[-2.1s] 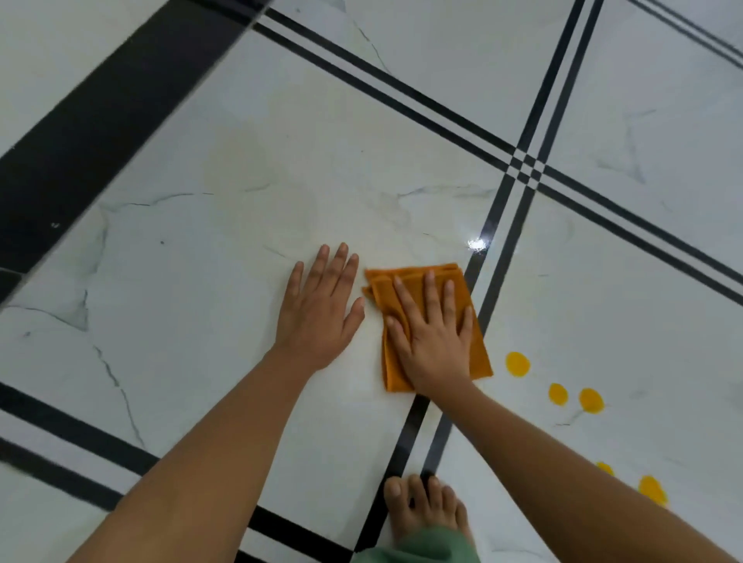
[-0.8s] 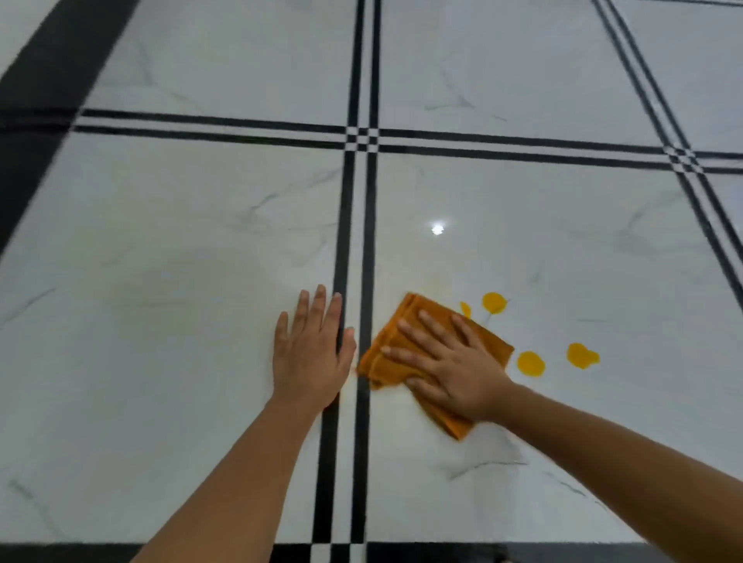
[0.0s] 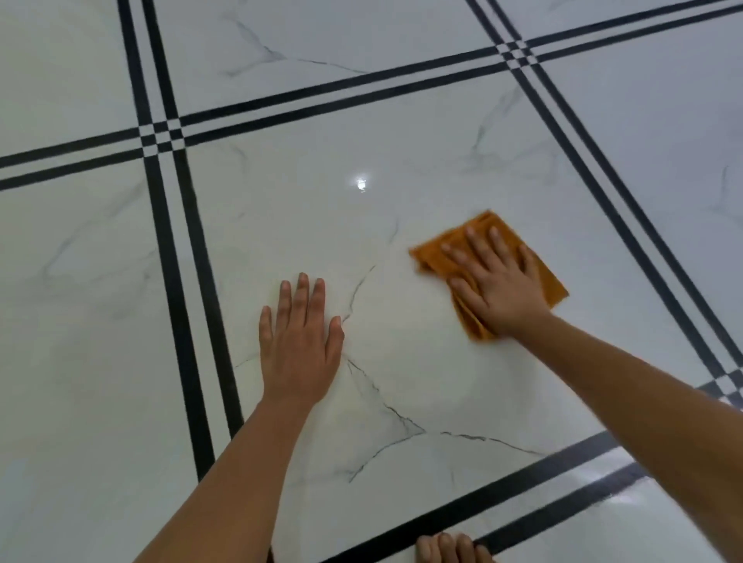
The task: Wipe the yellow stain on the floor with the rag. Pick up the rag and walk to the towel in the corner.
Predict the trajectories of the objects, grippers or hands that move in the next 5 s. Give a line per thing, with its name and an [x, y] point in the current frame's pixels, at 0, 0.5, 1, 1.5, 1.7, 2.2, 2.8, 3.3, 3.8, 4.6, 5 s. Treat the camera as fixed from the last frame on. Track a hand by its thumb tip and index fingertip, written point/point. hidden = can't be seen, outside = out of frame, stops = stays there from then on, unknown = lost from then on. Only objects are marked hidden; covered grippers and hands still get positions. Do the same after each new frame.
orange rag: [489, 274] [391, 274] [334, 308] [322, 343] [259, 372] [160, 414] [19, 414] outside outside hidden hidden
left hand: [335, 318]/[315, 280] [287, 324]/[264, 288] [242, 341]/[209, 308] [373, 350]/[337, 300] [306, 382]/[277, 326] [222, 386]/[170, 352] [81, 382]/[24, 353] [2, 405]/outside [30, 372]/outside unknown
right hand: [454, 267]/[451, 230] [349, 276]/[348, 239] [294, 310]/[295, 268] [388, 303]/[387, 277] [359, 334]/[352, 299] [261, 327]/[254, 289] [140, 342]/[145, 295] [115, 353]/[116, 309] [96, 350]/[97, 311] unknown

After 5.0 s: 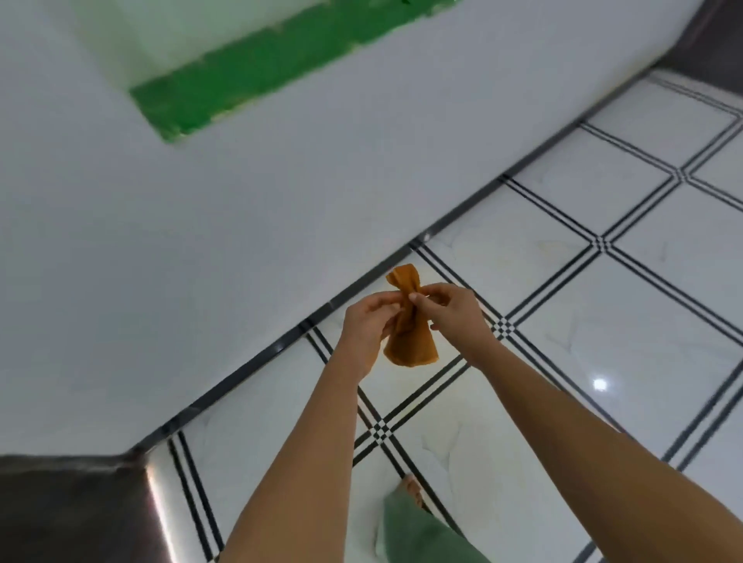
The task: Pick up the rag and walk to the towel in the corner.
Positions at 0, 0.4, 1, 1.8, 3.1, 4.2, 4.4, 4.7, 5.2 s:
orange rag: [410, 323] [497, 468] outside outside outside outside outside outside outside
left hand: [398, 310]/[409, 298] [496, 408]/[470, 391] outside outside outside outside outside outside outside
right hand: [410, 294]/[411, 293] [496, 413]/[485, 386] outside outside outside outside outside outside outside

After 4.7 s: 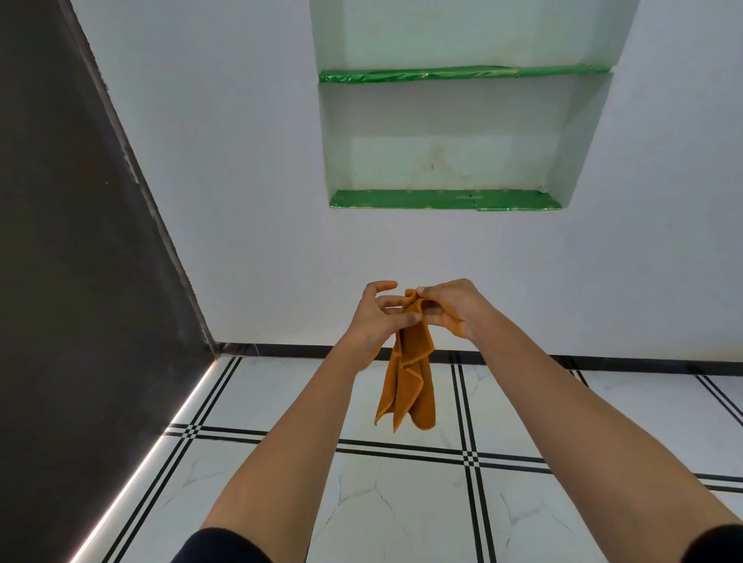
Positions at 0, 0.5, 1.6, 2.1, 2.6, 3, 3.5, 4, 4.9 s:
orange rag: [410, 362] [386, 369] [400, 374] [407, 375] [405, 362] [430, 360] [402, 349] [389, 299] [393, 318]
left hand: [423, 313]/[396, 283] [398, 305]/[392, 281] [375, 303]/[384, 302] [394, 313]/[384, 293] [391, 294]/[388, 286] [397, 293]/[391, 275] [373, 268]/[376, 272] [341, 198]/[349, 209] [386, 299]/[368, 240]
right hand: [417, 292]/[413, 296] [404, 318]/[408, 297] [397, 305]/[403, 316] [400, 285]/[400, 293] [394, 299]/[391, 295] [399, 277]/[400, 279] [403, 311]/[405, 280] [426, 235]/[423, 245] [423, 292]/[426, 257]

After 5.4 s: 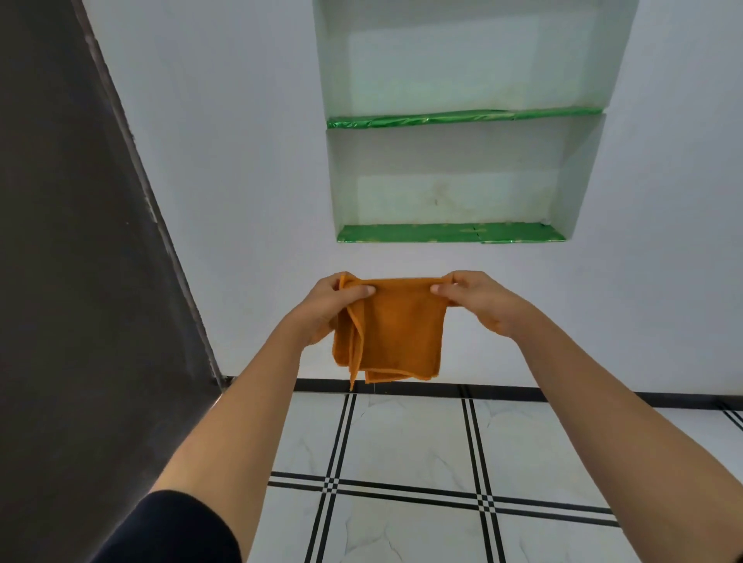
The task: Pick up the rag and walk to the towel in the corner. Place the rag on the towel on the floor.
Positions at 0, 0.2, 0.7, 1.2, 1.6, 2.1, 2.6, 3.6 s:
orange rag: [392, 327] [388, 329] [389, 344] [420, 349] [573, 396] outside outside hidden
left hand: [376, 285]/[368, 288] [370, 274]/[363, 276] [372, 350]/[366, 325] [435, 321]/[425, 314] [566, 351]/[545, 331] outside outside unknown
right hand: [429, 283]/[430, 284] [407, 322]/[415, 306] [409, 322]/[414, 293] [430, 353]/[432, 323] [572, 374]/[572, 367] outside outside unknown

